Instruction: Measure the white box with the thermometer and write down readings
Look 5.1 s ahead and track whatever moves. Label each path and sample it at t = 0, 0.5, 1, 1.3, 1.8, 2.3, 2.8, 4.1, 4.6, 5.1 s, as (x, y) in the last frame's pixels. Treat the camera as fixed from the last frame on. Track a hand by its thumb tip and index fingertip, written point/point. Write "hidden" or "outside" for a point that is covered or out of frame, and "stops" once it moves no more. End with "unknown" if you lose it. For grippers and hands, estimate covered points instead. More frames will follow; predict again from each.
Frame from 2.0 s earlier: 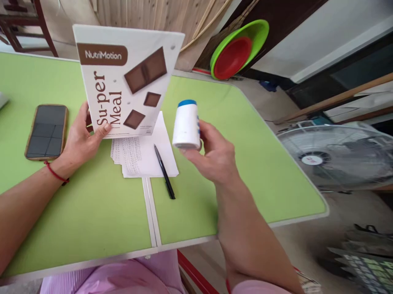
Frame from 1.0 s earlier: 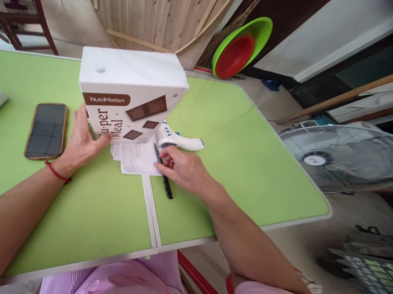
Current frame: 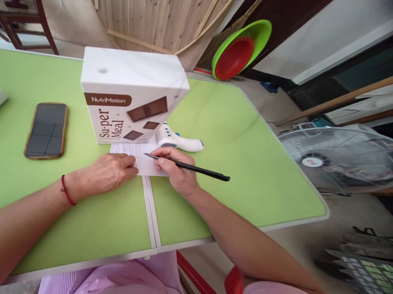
black pen: (188, 167) (180, 164) (178, 163) (178, 164) (178, 164) (178, 164) (180, 164) (183, 163) stops
left hand: (130, 171)/(129, 174) (137, 185)/(134, 182) (148, 209)/(147, 177) stops
right hand: (158, 158)/(152, 157) (151, 161)/(152, 160) (151, 160)/(152, 164) (150, 160)/(152, 164) (150, 160)/(152, 165) (152, 159)/(153, 164) (153, 159)/(154, 164) (156, 159)/(157, 164) stops

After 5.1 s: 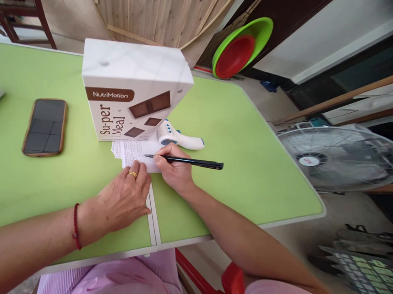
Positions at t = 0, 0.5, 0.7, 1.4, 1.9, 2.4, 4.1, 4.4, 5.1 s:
white NutriMotion box: (133, 91) (133, 91) (133, 91) (133, 91) (133, 91) (133, 91) (133, 91) (133, 91) (143, 100)
white and blue infrared thermometer: (178, 139) (178, 139) (178, 139) (178, 139) (178, 139) (178, 139) (181, 145) (172, 146) (180, 151)
black pen: (184, 161) (180, 176) (172, 170) (169, 171) (166, 171) (166, 169) (168, 191) stops
right hand: (157, 155)/(158, 160) (164, 156)/(154, 153) (165, 155)/(155, 150) (163, 156)/(154, 151) (166, 155)/(154, 151) (165, 155)/(153, 151) (170, 166)/(160, 161) (158, 168)/(157, 160) (171, 177)/(158, 168)

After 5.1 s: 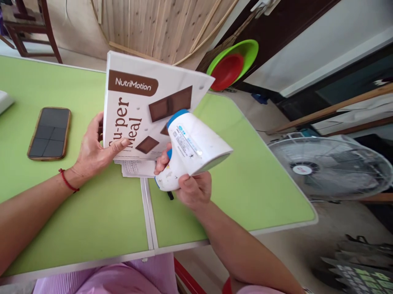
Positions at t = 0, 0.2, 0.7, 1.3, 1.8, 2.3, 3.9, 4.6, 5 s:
white NutriMotion box: (150, 105) (151, 105) (140, 106) (143, 107) (144, 109) (143, 108) (135, 96) (137, 93) (137, 93)
white and blue infrared thermometer: (187, 152) (185, 155) (164, 168) (163, 168) (164, 168) (162, 167) (190, 146) stops
black pen: (171, 196) (171, 196) (171, 196) (171, 196) (171, 196) (171, 196) (171, 196) (224, 171) (196, 161)
left hand: (132, 140)/(118, 121) (134, 142)/(117, 120) (133, 137)/(120, 127) (135, 139)/(120, 128) (134, 140)/(120, 128) (134, 140)/(119, 126) (116, 142)/(110, 109) (138, 181)/(139, 178) (141, 182)/(146, 172)
right hand: (180, 177)/(165, 169) (176, 181)/(168, 172) (159, 185)/(156, 179) (157, 185)/(152, 183) (159, 185)/(152, 181) (158, 184)/(155, 182) (179, 159)/(178, 155) (201, 157)/(185, 155) (161, 161)/(162, 160)

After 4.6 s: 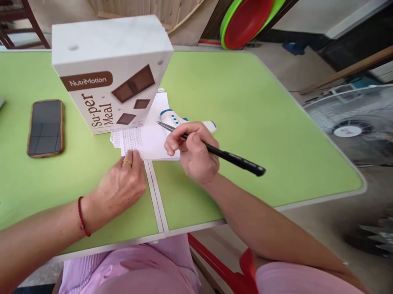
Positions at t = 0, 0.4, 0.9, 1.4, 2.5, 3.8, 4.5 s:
black pen: (210, 149) (189, 140) (180, 148) (179, 149) (181, 148) (186, 146) (185, 146)
left hand: (131, 168)/(135, 165) (134, 168)/(140, 158) stops
right hand: (187, 135)/(173, 136) (153, 145)/(155, 144) (150, 145)/(151, 151) (149, 147)/(150, 152) (150, 147)/(152, 151) (156, 144)/(157, 149) (154, 144)/(156, 149)

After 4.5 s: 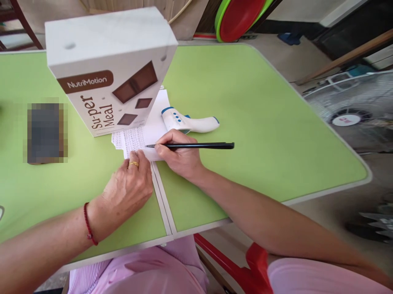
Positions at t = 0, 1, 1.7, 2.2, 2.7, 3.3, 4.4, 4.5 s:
white NutriMotion box: (112, 73) (112, 73) (112, 73) (112, 73) (112, 78) (124, 80) (128, 88) (128, 88)
white and blue infrared thermometer: (187, 123) (187, 123) (187, 123) (187, 123) (180, 124) (173, 150) (162, 153) (165, 154)
black pen: (190, 145) (212, 153) (166, 155) (164, 159) stops
left hand: (138, 172)/(145, 159) (140, 172)/(145, 161) (139, 172)/(145, 163) (141, 169)/(143, 177) (110, 118)/(95, 96) (116, 117)/(97, 106) (123, 119)/(110, 110) (122, 120)/(108, 111)
right hand: (158, 145)/(160, 150) (168, 143)/(163, 145) (170, 141)/(150, 136) (179, 134)/(161, 126) (182, 133)/(176, 116) (166, 171)/(164, 170) (156, 167)/(156, 167) (159, 164)/(157, 168)

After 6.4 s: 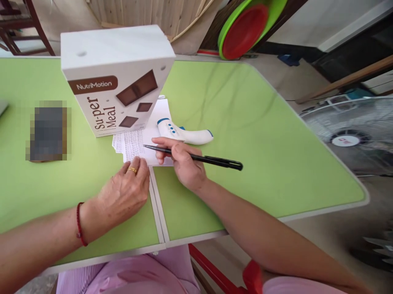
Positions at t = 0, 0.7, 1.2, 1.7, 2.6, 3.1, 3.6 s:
black pen: (193, 157) (182, 155) (183, 155) (183, 153) (185, 152) stops
right hand: (171, 144)/(152, 144) (152, 155)/(153, 158) (153, 156)/(154, 159) (153, 155)/(154, 158) (154, 154)/(156, 158) stops

